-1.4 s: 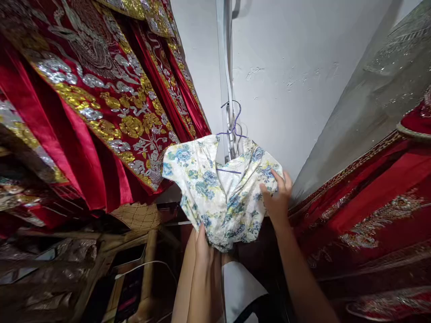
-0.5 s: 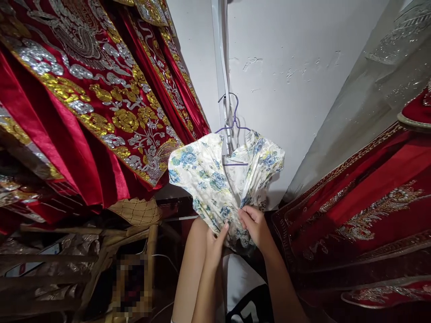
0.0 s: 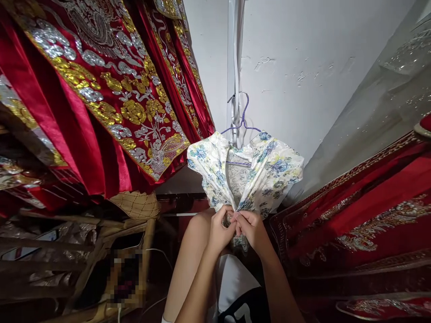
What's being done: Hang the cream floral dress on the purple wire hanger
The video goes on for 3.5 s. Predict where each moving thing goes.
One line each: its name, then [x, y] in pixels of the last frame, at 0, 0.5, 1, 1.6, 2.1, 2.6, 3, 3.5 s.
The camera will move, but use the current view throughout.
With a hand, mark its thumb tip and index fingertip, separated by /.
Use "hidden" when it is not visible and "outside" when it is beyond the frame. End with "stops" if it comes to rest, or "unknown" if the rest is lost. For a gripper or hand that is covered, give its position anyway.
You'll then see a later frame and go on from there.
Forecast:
cream floral dress: [239, 179] [239, 178] [247, 178] [243, 182] [245, 227] [247, 204] [233, 207] [235, 189]
purple wire hanger: [241, 129] [245, 126] [245, 125] [230, 133] [242, 134] [242, 134] [242, 134] [254, 136]
left hand: [236, 218]/[237, 217] [248, 219]/[247, 222] [242, 145]/[243, 146] [199, 178]/[197, 182] [248, 203]/[251, 208] [234, 218]/[229, 223] [209, 217]/[202, 226] [189, 150]/[196, 147]
right hand: [234, 213]/[234, 224] [251, 137]/[249, 147] [243, 146]/[242, 158] [254, 199]/[251, 212] [256, 193]/[240, 208] [256, 169]/[253, 166] [253, 162]/[255, 164] [268, 175]/[266, 175]

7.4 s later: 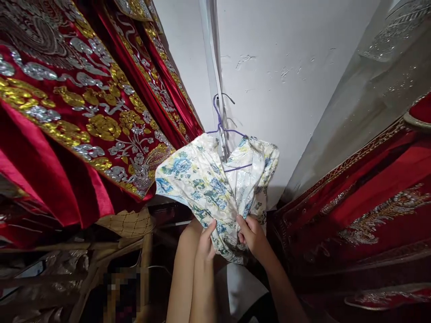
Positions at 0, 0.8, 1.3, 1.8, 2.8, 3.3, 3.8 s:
cream floral dress: [219, 190] [221, 190] [223, 191] [230, 184] [213, 180] [229, 196] [243, 242]
purple wire hanger: [224, 135] [226, 134] [222, 133] [225, 134] [214, 136] [208, 138] [219, 141]
right hand: [236, 215]/[241, 230] [236, 221]/[238, 229] [233, 226]/[235, 235] [231, 195]/[231, 201] [234, 191]/[239, 197] [243, 221]/[247, 233] [235, 225]/[231, 228]

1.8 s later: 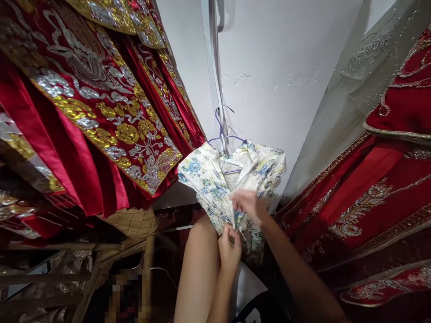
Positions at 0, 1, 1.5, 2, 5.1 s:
cream floral dress: [229, 184] [214, 180] [228, 195] [241, 233] [229, 189]
purple wire hanger: [225, 139] [215, 141] [210, 143] [220, 145] [247, 141]
left hand: [239, 227]/[236, 235] [158, 156]/[164, 161] [198, 217]/[198, 218] [228, 214]/[229, 192] [197, 188]/[222, 196]
right hand: [230, 193]/[230, 199] [233, 190]/[238, 195] [242, 217]/[245, 228] [234, 218]/[230, 223] [272, 164]/[275, 158]

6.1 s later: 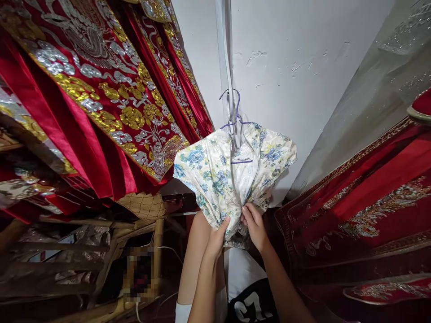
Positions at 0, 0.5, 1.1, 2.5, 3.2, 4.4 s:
cream floral dress: [232, 179] [231, 176] [237, 174] [231, 168] [249, 219] [238, 181]
purple wire hanger: [237, 126] [237, 126] [238, 125] [228, 132] [240, 132] [248, 132]
left hand: [227, 215]/[222, 204] [231, 217]/[224, 205] [244, 216]/[245, 220] [175, 170]/[184, 176] [243, 200]/[245, 204] [199, 166]/[202, 167]
right hand: [243, 205]/[243, 213] [244, 209]/[245, 221] [244, 165]/[246, 174] [244, 194]/[244, 204] [252, 194]/[239, 205] [264, 160]/[260, 163]

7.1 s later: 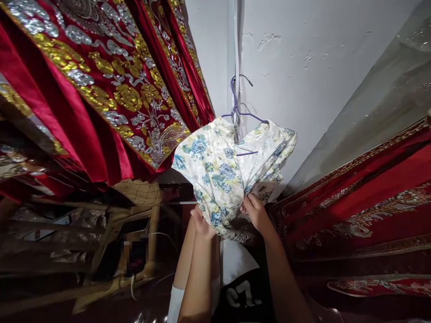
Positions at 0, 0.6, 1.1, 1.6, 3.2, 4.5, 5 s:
cream floral dress: [230, 172] [228, 164] [246, 162] [240, 166] [243, 217] [232, 185] [232, 176]
purple wire hanger: [238, 117] [238, 116] [239, 119] [236, 115] [233, 125] [233, 125] [244, 124]
left hand: [237, 209]/[238, 199] [219, 201]/[213, 195] [243, 204]/[246, 206] [241, 202]/[241, 204] [247, 218]/[246, 200] [195, 180]/[190, 184] [202, 143]/[204, 139]
right hand: [242, 194]/[242, 205] [246, 198]/[248, 207] [242, 198]/[246, 211] [237, 128]/[238, 141] [252, 200]/[232, 203] [261, 148]/[254, 147] [264, 157]/[257, 154]

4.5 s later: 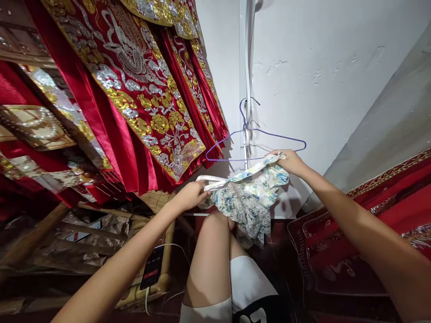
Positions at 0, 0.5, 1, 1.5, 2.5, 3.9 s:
cream floral dress: [246, 197] [246, 189] [260, 188] [255, 190] [232, 190] [238, 184]
purple wire hanger: [251, 140] [256, 142] [247, 133] [245, 133] [250, 147] [250, 133]
left hand: [211, 192]/[205, 195] [218, 157]/[219, 154] [214, 143]/[206, 142] [213, 147]/[213, 149] [232, 180]/[239, 180] [238, 221]/[224, 212]
right hand: [275, 161]/[268, 160] [279, 170]/[271, 167] unknown

